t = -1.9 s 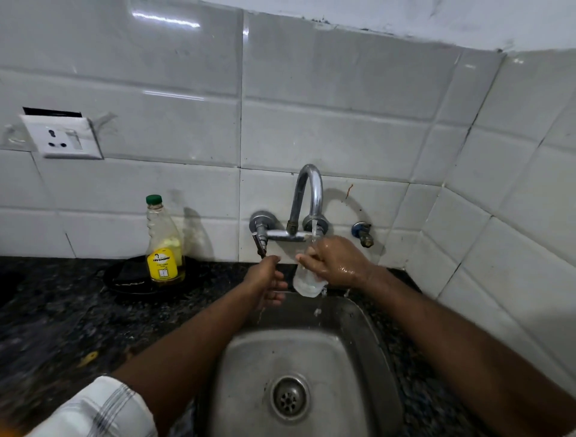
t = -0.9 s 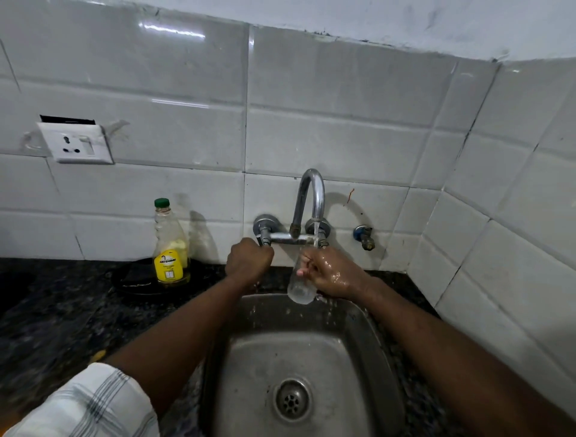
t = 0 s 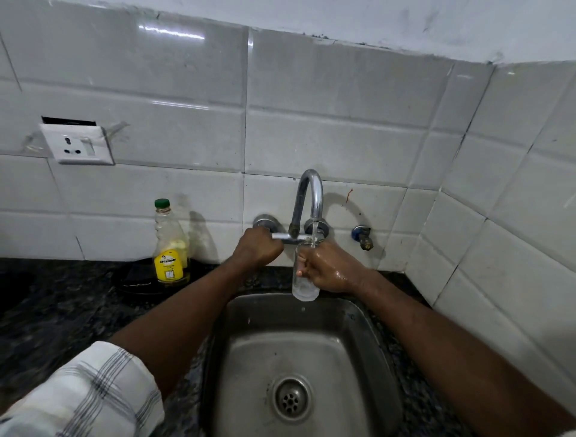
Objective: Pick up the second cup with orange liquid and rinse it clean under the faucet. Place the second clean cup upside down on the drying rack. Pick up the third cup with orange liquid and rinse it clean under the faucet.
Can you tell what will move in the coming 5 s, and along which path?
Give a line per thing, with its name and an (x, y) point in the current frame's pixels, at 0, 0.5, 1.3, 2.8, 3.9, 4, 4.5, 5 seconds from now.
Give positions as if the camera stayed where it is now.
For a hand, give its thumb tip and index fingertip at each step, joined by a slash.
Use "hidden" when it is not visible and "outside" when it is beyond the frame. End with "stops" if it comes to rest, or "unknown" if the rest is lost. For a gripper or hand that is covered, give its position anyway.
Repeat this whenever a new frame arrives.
clear drinking glass: (306, 275) (297, 276) (263, 279) outside outside stops
clear drinking glass: hidden (4, 426) (4, 426) (4, 426) (4, 426) (4, 426) (4, 426) (17, 395)
left hand: (274, 244)/(273, 249) (281, 266)/(294, 279) (238, 255)/(234, 267) outside outside outside (3, 349)/outside outside
right hand: (298, 271)/(304, 270) (303, 274)/(301, 272) (251, 297)/(258, 263) outside outside outside (23, 331)/(40, 315) (81, 339)/(87, 324)

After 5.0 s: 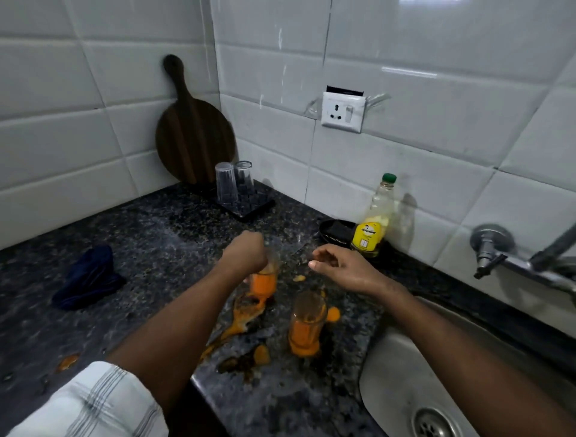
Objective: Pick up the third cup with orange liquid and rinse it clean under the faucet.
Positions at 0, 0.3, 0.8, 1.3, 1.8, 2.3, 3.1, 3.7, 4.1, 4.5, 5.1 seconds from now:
clear drinking glass: (264, 277) (370, 254) (562, 317) (531, 303) (527, 319) (509, 315) (517, 309) (516, 305) (525, 308) (520, 302) (526, 302)
metal faucet lever handle: (487, 266) (487, 266) (493, 249) (501, 251) (513, 252) stops
left hand: (254, 254)/(255, 259) (369, 231)/(364, 231) (517, 266)/(498, 257) (507, 254)/(488, 276) (513, 300)/(517, 322) (515, 287)/(513, 310) (515, 273)/(514, 287) (520, 267)/(514, 286) (523, 271)/(521, 287) (510, 267)/(513, 281) (521, 265)/(521, 280)
right hand: (309, 264)/(312, 254) (368, 274)/(388, 219) (543, 299)/outside (514, 290)/(554, 276) (532, 309)/(549, 308) (534, 349)/(489, 302) (525, 335)/(496, 306) (533, 337)/(498, 296) (543, 340)/(505, 299) (535, 330)/(499, 297) (541, 336)/(505, 301)

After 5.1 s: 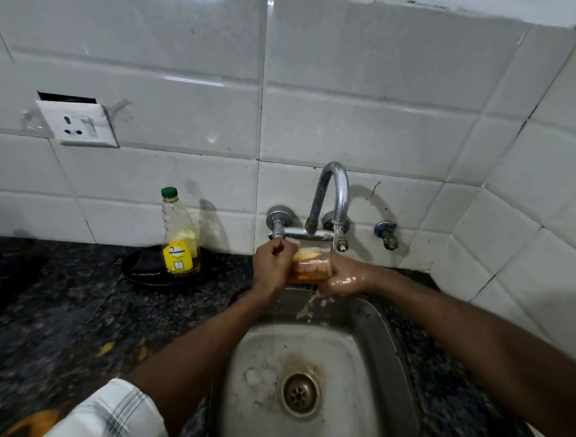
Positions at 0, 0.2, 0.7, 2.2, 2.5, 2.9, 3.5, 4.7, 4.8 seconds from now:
clear drinking glass: (309, 265) (304, 267) (307, 266) (304, 269) (305, 269) (307, 261) (306, 265) (316, 279) (312, 272)
left hand: (294, 241)/(297, 252) (291, 242)/(292, 257) (289, 242)/(294, 256) (292, 247)/(294, 261) (292, 245)/(294, 258) (288, 234)/(292, 254) (291, 242)/(297, 257) (312, 245)/(306, 260) (297, 245)/(293, 258)
right hand: (321, 290)/(292, 276) (317, 290)/(289, 279) (321, 289)/(296, 274) (320, 289)/(288, 277) (323, 291)/(292, 281) (324, 283)/(300, 273) (314, 238)/(313, 260) (324, 263)/(313, 274) (325, 255)/(315, 266)

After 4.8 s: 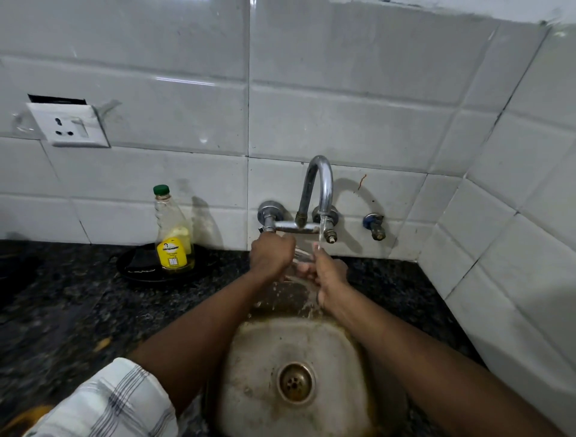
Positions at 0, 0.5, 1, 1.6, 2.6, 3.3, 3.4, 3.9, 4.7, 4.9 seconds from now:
clear drinking glass: (301, 262) (294, 253) (297, 257) (300, 261) (318, 278) (307, 256) stops
left hand: (287, 237)/(283, 249) (280, 233)/(289, 247) (283, 234)/(291, 252) (287, 249)/(296, 263) (321, 241)/(312, 243) (300, 224)/(300, 245) (306, 226)/(303, 243) (307, 238)/(308, 243) (306, 225)/(306, 241) (312, 231)/(308, 243)
right hand: (313, 246)/(304, 256) (305, 219)/(302, 240) (309, 228)/(305, 247) (303, 231)/(303, 251) (323, 262)/(306, 269) (309, 272)/(306, 237) (308, 278)/(306, 248) (306, 284)/(304, 256) (302, 276)/(309, 244) (302, 279)/(305, 252)

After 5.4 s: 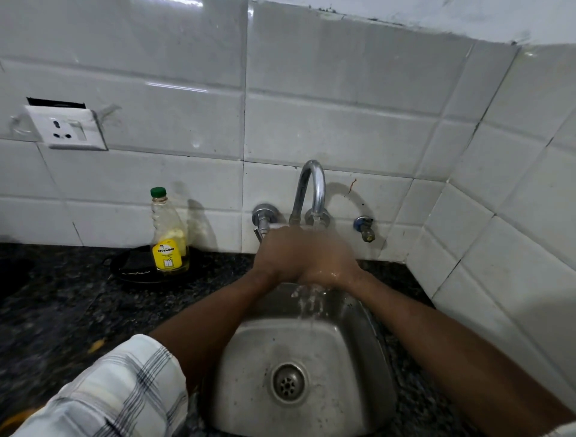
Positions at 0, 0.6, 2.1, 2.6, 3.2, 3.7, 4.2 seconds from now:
clear drinking glass: (304, 251) (305, 246) (295, 244) (291, 255) (291, 248) (294, 256) (300, 252)
left hand: (306, 230)/(302, 243) (281, 228)/(283, 243) (288, 228)/(285, 232) (271, 235)/(272, 250) (274, 226)/(272, 238) (279, 230)/(273, 242) (286, 230)/(284, 239)
right hand: (294, 278)/(299, 253) (290, 265)/(300, 234) (312, 226)/(301, 242) (302, 238)/(293, 248) (304, 236)/(288, 245) (307, 240)/(295, 255) (312, 235)/(297, 248)

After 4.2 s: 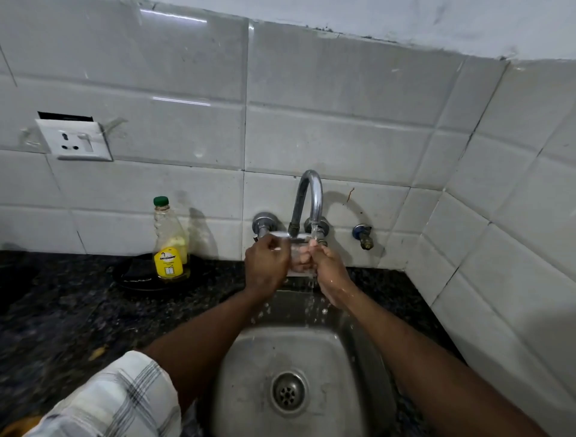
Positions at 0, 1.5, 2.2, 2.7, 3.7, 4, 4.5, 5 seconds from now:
clear drinking glass: (299, 259) (309, 267) (306, 265) (301, 268) (311, 281) (307, 270) (307, 296) (286, 283)
left hand: (285, 237)/(283, 246) (308, 230)/(308, 258) (291, 247)/(290, 252) (287, 244)/(291, 257) (290, 232)/(294, 262) (287, 262)/(295, 282) (318, 253)/(309, 243) (268, 251)/(263, 265)
right hand: (311, 243)/(296, 255) (297, 280)/(311, 255) (310, 248)/(313, 251) (302, 282)/(297, 248) (293, 283)/(311, 262) (288, 270)/(311, 252) (313, 274)/(299, 281) (288, 267)/(290, 273)

